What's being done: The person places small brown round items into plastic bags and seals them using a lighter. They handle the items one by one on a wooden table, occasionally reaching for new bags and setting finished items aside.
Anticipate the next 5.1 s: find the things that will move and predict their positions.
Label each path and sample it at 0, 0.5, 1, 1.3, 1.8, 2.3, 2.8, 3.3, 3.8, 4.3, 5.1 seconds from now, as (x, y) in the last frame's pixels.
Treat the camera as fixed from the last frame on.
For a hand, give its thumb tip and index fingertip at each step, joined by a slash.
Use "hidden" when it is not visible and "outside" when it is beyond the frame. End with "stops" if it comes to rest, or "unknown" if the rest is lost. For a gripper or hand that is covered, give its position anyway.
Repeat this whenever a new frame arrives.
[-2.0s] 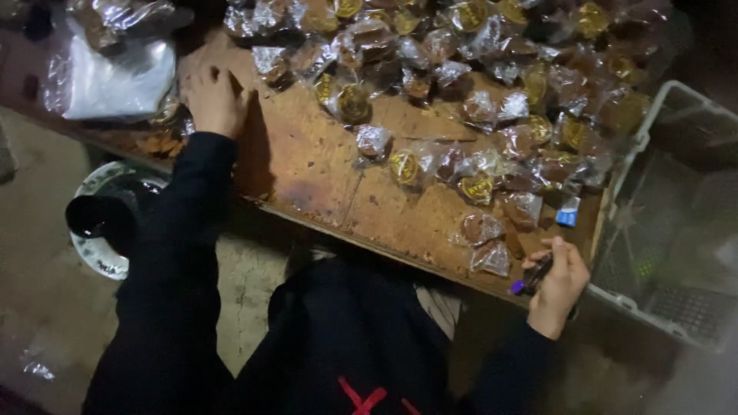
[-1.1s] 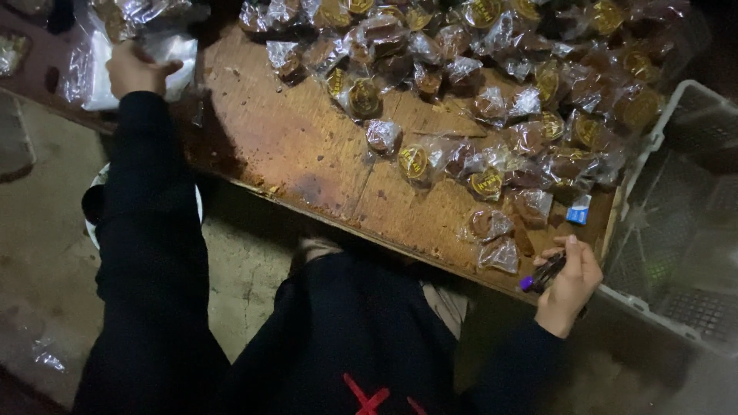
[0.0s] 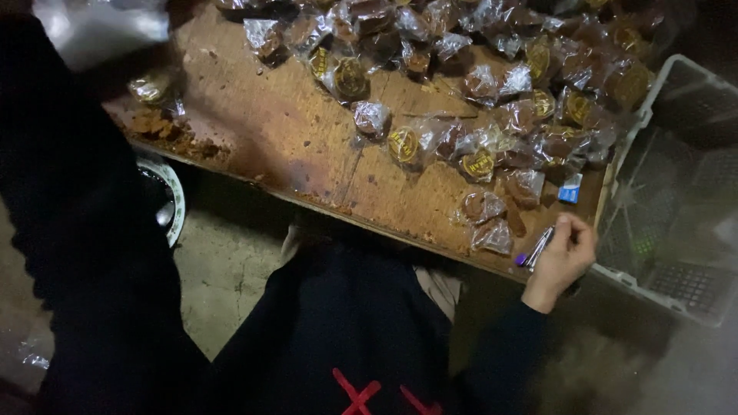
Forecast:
stack of clear plastic bags: (104, 25) (111, 65) stops
clear plastic bag: hidden (260, 92) (279, 106) (258, 113) (266, 109) (272, 121) (273, 111) (261, 111) stops
wrapped brown round with gold label: hidden hidden hidden (520, 60) (497, 49) (495, 67) (416, 116) (339, 164) (355, 146) (345, 137) (346, 136)
left hand: (195, 25)/(188, 11) (289, 106)/(306, 97) (291, 162)/(288, 157) (315, 155)/(282, 166) (303, 180)/(306, 174) (311, 177)/(309, 170) (312, 180)/(320, 154) (313, 167)/(310, 150) (318, 189)/(315, 149) (323, 181)/(327, 133) (326, 193)/(329, 135)
right hand: (563, 219)/(562, 219) (553, 181)/(546, 178) (516, 69)/(542, 49) (509, 59)/(526, 33) (485, 59)/(490, 32) (476, 83)/(484, 54) (474, 77)/(491, 58) (311, 161)/(310, 153) (344, 127)/(336, 114) (333, 139)/(342, 121) (365, 143)/(359, 141)

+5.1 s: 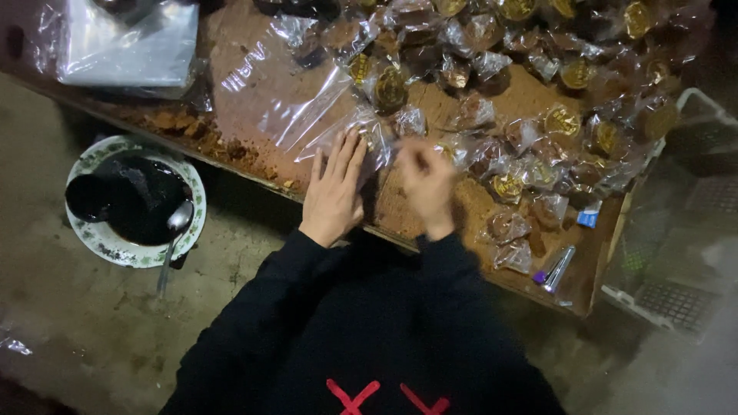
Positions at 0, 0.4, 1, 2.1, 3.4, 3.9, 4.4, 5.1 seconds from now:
clear plastic bag: (297, 106) (302, 106) (300, 106) (301, 103) (290, 108) (281, 135) (302, 114) (348, 99)
wrapped brown round with gold label: hidden hidden hidden (522, 28) (397, 182) (354, 199) (356, 182) (403, 162)
left hand: (352, 197)/(363, 140) (359, 191)/(365, 142) (361, 190)/(366, 141) (363, 191)/(367, 143) (356, 172)/(349, 128) (353, 204)/(339, 155) (353, 160)/(343, 128) (391, 152)/(392, 135)
right hand: (399, 151)/(393, 149) (460, 44)/(464, 11) (518, 43)/(535, 2) (509, 32)/(519, 11) (391, 201)/(388, 172) (343, 209)/(342, 181) (352, 187)/(366, 184) (399, 170)/(389, 156)

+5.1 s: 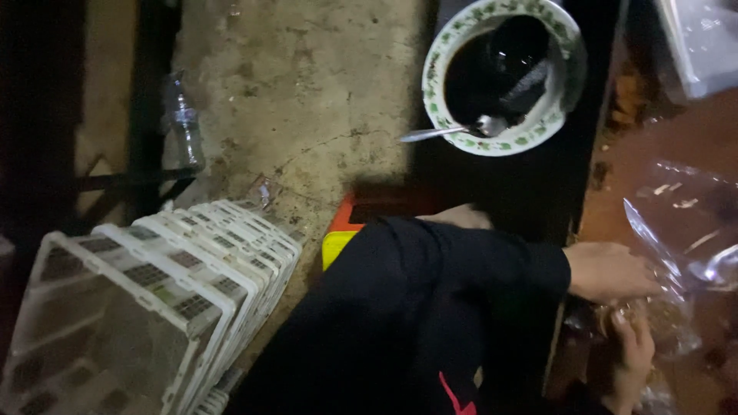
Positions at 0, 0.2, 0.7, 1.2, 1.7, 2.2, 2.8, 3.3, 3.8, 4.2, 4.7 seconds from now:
clear plastic bag: (686, 236) (701, 243) (709, 233) (698, 232) (698, 224) (683, 226) (659, 209) (655, 225) (644, 221) (643, 218) (617, 213)
wrapped brown round with gold label: (628, 317) (638, 312) (633, 296) (629, 279) (646, 275) (658, 280) hidden hidden hidden hidden hidden
left hand: (627, 295)/(655, 296) (615, 276)/(678, 278) (611, 284)/(627, 266) (604, 274)/(587, 273) (601, 287)/(590, 290) (611, 295)/(602, 291) (713, 344)/(733, 319) (676, 317)/(710, 281) (651, 312)/(701, 294) (645, 313)/(696, 293) (643, 305)/(684, 296)
right hand: (619, 316)/(623, 296) (648, 296)/(645, 269) (631, 297)/(631, 288) (598, 323)/(629, 297) (604, 294)/(629, 283) (629, 294)/(659, 275) (624, 302)/(642, 291) (615, 312)/(631, 316) (625, 300)/(647, 289) (621, 303)/(675, 285) (606, 297)/(643, 283)

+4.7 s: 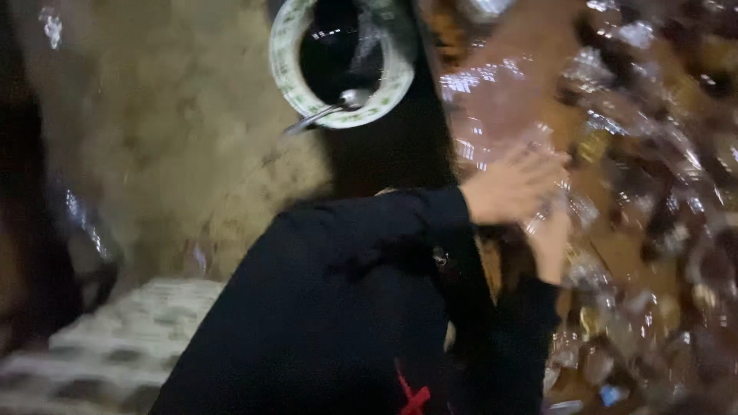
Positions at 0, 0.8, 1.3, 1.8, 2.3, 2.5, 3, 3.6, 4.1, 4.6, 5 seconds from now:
clear plastic bag: (502, 133) (490, 141) (512, 101) (512, 101) (512, 101) (512, 101) (512, 101) (515, 121) (517, 117) (520, 124) (517, 132)
wrapped brown round with gold label: hidden hidden hidden (589, 363) (565, 362) (588, 365) (622, 361) (549, 311) (553, 248) (557, 238) (555, 228)
left hand: (543, 201)/(568, 180) (532, 227)/(564, 193) (612, 231)/(629, 221) (620, 202)/(655, 196) (605, 225)/(656, 202) (619, 243)/(659, 226) (608, 281)/(644, 265) (530, 235)/(593, 216) (516, 237)/(553, 225) (525, 248)/(577, 233) (517, 249)/(569, 237)
right hand: (520, 207)/(542, 183) (557, 309)/(627, 317) (604, 356)/(604, 349) (582, 342)/(614, 354) (565, 346)/(590, 368) (576, 347)/(597, 359) (636, 352)/(661, 356) (539, 308)/(559, 294) (549, 244)/(543, 230) (549, 237)/(569, 216) (552, 238)/(573, 214)

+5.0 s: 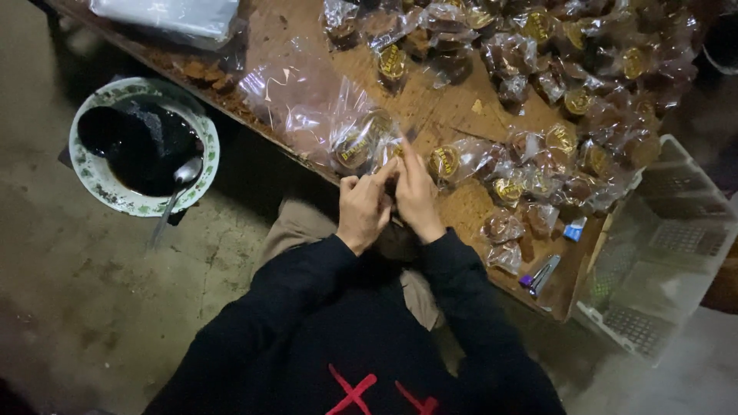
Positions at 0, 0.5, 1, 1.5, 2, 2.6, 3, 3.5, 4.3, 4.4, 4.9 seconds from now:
clear plastic bag: (321, 113) (317, 98) (322, 96) (324, 100) (315, 104) (322, 107) (336, 126) (386, 170) (399, 166) (399, 169) (404, 177)
wrapped brown round with gold label: (378, 124) (378, 124) (378, 124) (371, 121) (359, 115) (360, 110) hidden hidden hidden hidden hidden
wrapped brown round with gold label: (352, 148) (352, 148) (352, 148) (352, 148) (326, 127) (323, 117) (300, 108) (344, 134) hidden hidden hidden
wrapped brown round with gold label: (394, 156) hidden hidden hidden hidden hidden hidden hidden (384, 175) stops
left hand: (383, 194)/(393, 159) (374, 184)/(378, 147) (369, 156)/(368, 149) (350, 179)/(339, 176) (353, 186)/(343, 196) (349, 180)/(338, 183) (396, 230)/(388, 234) (412, 265)/(396, 264) (398, 134)/(403, 93) (404, 137)/(410, 86) (395, 151)/(405, 93)
right hand: (399, 165)/(396, 136) (378, 189)/(370, 158) (381, 192)/(375, 161) (358, 181)/(354, 128) (350, 167)/(339, 121) (342, 166)/(342, 108) (315, 136)/(308, 93) (352, 164)/(350, 113) (392, 182)/(393, 171) (388, 183)/(392, 170) (384, 179)/(389, 154)

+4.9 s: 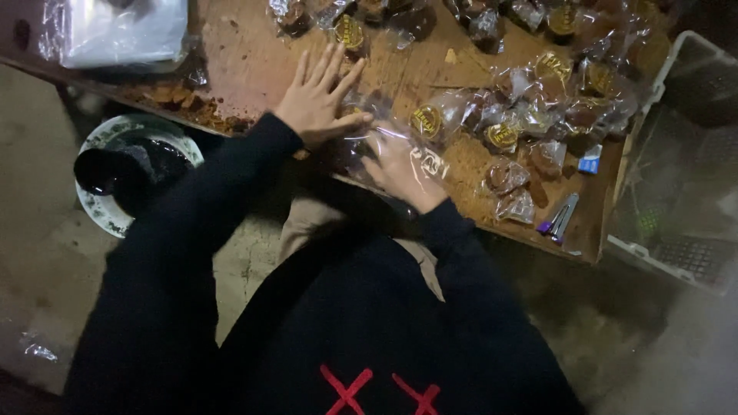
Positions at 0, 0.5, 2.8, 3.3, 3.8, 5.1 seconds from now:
clear plastic bag: (381, 148) (360, 134) (196, 202) (196, 202) (196, 202) (329, 129)
wrapped brown round with gold label: (360, 150) hidden hidden hidden hidden (334, 111)
wrapped brown round with gold label: (428, 121) (428, 121) (375, 79) (372, 103) (367, 132) (412, 126)
left hand: (365, 123)/(363, 61) (348, 122)/(348, 81) (343, 87)/(356, 50) (253, 123)/(261, 93) (306, 111)/(356, 56) (395, 183)/(399, 163)
right hand: (366, 155)/(363, 128) (348, 143)/(347, 115) (416, 138)/(399, 106) (429, 94)/(405, 38) (345, 146)/(358, 95) (399, 169)/(390, 150)

